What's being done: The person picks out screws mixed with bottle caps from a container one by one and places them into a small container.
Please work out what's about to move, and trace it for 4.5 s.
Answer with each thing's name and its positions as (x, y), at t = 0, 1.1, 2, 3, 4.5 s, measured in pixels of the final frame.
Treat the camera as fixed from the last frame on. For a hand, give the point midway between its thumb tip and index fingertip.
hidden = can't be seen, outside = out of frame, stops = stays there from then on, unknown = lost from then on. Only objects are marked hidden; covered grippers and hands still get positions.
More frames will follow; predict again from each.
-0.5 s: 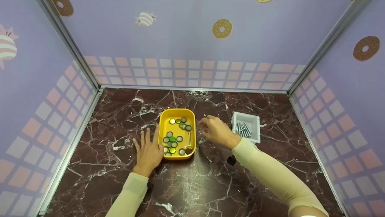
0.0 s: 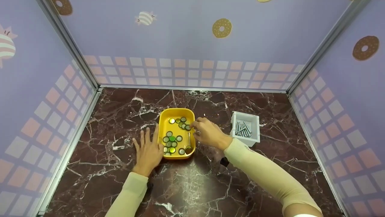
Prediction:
right hand: (190, 129) (184, 137) (179, 139) (177, 136) (174, 134)

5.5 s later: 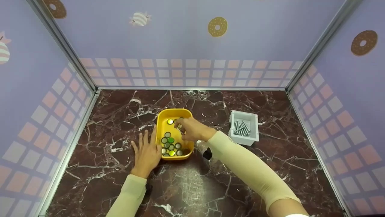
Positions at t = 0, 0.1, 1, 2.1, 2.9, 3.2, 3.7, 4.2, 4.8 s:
long silver screw: (180, 129) (180, 130) (191, 130) (212, 127) (227, 123) (234, 121) (239, 122) hidden hidden
right hand: (177, 130) (178, 130) (187, 129) (208, 126) (224, 122) (231, 120) (235, 120) stops

